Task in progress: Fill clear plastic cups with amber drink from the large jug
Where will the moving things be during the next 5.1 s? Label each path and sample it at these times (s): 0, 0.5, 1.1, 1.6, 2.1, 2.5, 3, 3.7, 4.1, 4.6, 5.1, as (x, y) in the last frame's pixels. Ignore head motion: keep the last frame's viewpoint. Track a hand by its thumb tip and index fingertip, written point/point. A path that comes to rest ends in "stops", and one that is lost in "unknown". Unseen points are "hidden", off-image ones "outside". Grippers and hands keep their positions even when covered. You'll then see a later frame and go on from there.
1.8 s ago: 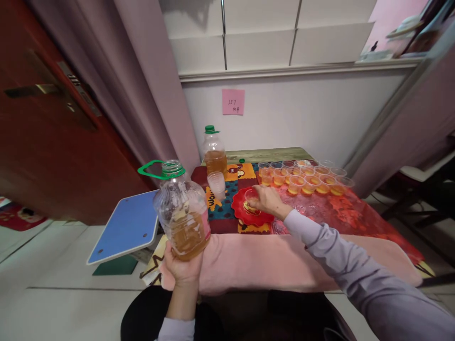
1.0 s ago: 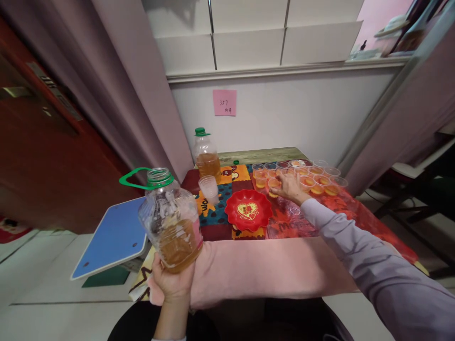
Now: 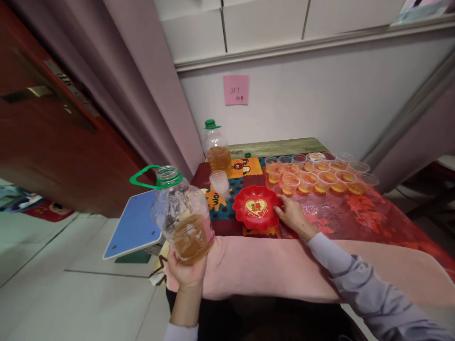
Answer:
large open jug with green handle: (183, 218) (188, 218) (190, 218) (188, 215) (186, 216) (186, 217) (190, 218) (199, 221) (197, 229) (203, 226) (204, 221)
clear plastic cup: hidden (218, 181) (216, 181) (255, 198) (258, 202) stops
left hand: (171, 245)/(178, 229) (175, 246)/(181, 232) (175, 247)/(184, 233) (174, 245)/(182, 230) (173, 244)/(181, 229) (172, 245)/(182, 228) (173, 245)/(183, 232) (164, 246)/(169, 235) (165, 250)/(156, 235) (178, 246)/(154, 230) (179, 238)/(152, 221)
right hand: (277, 207)/(276, 197) (229, 186)/(225, 181) (220, 180)/(221, 180) (258, 200)/(260, 202) (262, 205)/(259, 196) (254, 205)/(263, 185) (243, 204)/(253, 181) (230, 216)/(225, 196) (228, 215)/(226, 200) (240, 203)/(229, 196) (244, 199)/(230, 197)

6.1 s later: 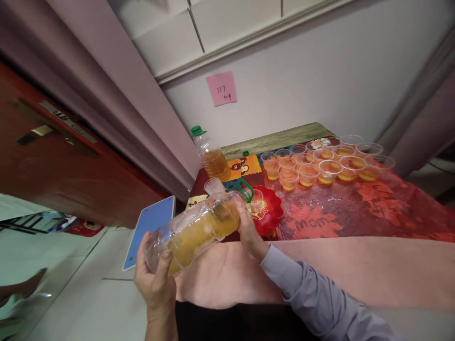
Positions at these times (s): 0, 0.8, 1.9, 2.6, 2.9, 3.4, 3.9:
large open jug with green handle: (196, 231) (196, 231) (195, 232) (196, 232) (195, 228) (166, 229) hidden
clear plastic cup: (257, 202) (257, 202) (257, 202) (257, 202) (257, 202) (257, 202) (246, 203)
left hand: (167, 247)/(147, 234) (168, 246)/(148, 233) (169, 246)/(148, 235) (168, 246)/(149, 235) (164, 245)/(156, 235) (168, 253)/(180, 231) unknown
right hand: (240, 200)/(227, 198) (239, 200)/(228, 197) (238, 201)/(225, 201) (238, 201)/(224, 202) (238, 202)/(228, 199) (232, 205)/(222, 209) (228, 202)/(228, 201)

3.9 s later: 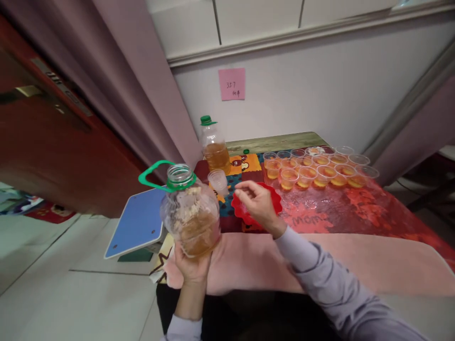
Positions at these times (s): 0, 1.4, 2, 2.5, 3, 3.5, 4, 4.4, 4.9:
large open jug with green handle: hidden (186, 214) (189, 214) (191, 216) (191, 215) (188, 212) (188, 212) (196, 214) (198, 224)
clear plastic cup: (248, 197) (271, 174) (272, 174) (273, 179) stops
clear plastic cup: hidden hidden hidden (216, 181) (217, 180) (251, 193) (256, 198) stops
right hand: (237, 191)/(236, 191) (269, 179)/(273, 169) (267, 180)/(276, 168) (218, 184)/(215, 181) (219, 181)/(220, 182) (254, 196)/(254, 197) (258, 203)/(255, 191) (248, 203)/(259, 181) (226, 217)/(226, 194)

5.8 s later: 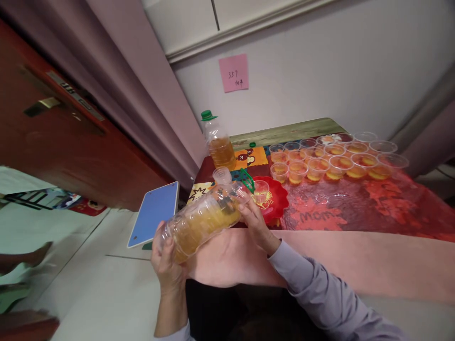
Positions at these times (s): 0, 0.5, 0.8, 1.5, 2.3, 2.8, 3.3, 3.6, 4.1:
left hand: (172, 234)/(162, 223) (172, 228)/(161, 219) (172, 228)/(160, 220) (173, 226)/(160, 219) stops
right hand: (238, 204)/(235, 192) (240, 200)/(233, 192) (240, 199)/(232, 194) (242, 197)/(233, 191) stops

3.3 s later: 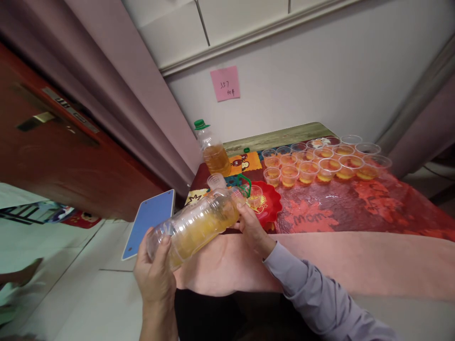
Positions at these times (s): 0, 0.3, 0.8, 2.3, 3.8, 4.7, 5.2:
large open jug with green handle: (197, 225) (197, 225) (196, 226) (188, 213) (183, 216) (177, 216) (182, 218)
clear plastic cup: (255, 197) (255, 197) (255, 197) (255, 197) (257, 191) (378, 179) (382, 185)
left hand: (168, 233)/(155, 226) (169, 233)/(156, 226) (168, 233)/(155, 227) (170, 237)/(183, 224) (180, 242)/(189, 222) (177, 242)/(187, 221) (180, 244)/(190, 225)
right hand: (236, 202)/(228, 197) (236, 202)/(228, 198) (237, 202)/(228, 198) (231, 210)/(223, 208) (252, 195)/(258, 181) (367, 180)/(400, 166) (350, 171)/(378, 150)

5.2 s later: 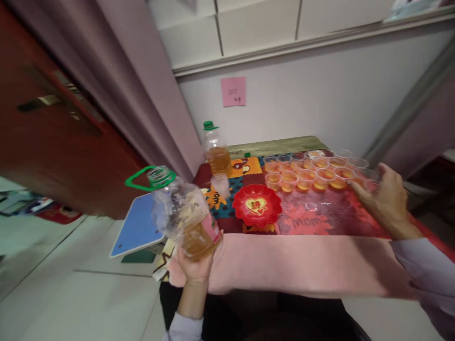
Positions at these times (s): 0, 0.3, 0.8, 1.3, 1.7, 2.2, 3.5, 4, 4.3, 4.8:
large open jug with green handle: (183, 215) (185, 217) (190, 218) (189, 215) (185, 212) (194, 214) (199, 227) (198, 231) (197, 229) (200, 226)
clear plastic cup: hidden (215, 183) (218, 186) (219, 167) (253, 198) stops
left hand: (180, 240)/(191, 223) (182, 241)/(193, 225) (182, 244)/(193, 229) (181, 242)/(194, 227) (181, 239)/(192, 223) (179, 240)/(192, 224) (170, 247)/(155, 231) (178, 255)/(145, 237) (182, 255)/(144, 234) (186, 250)/(148, 228)
right hand: (344, 179)/(367, 163) (239, 188)/(236, 188) (223, 186)/(223, 189) (223, 172)/(225, 173) (256, 201)/(256, 202) (257, 197)/(259, 186) (235, 212)/(231, 199) (236, 211)/(229, 201) (238, 210)/(230, 200) (241, 207)/(230, 203)

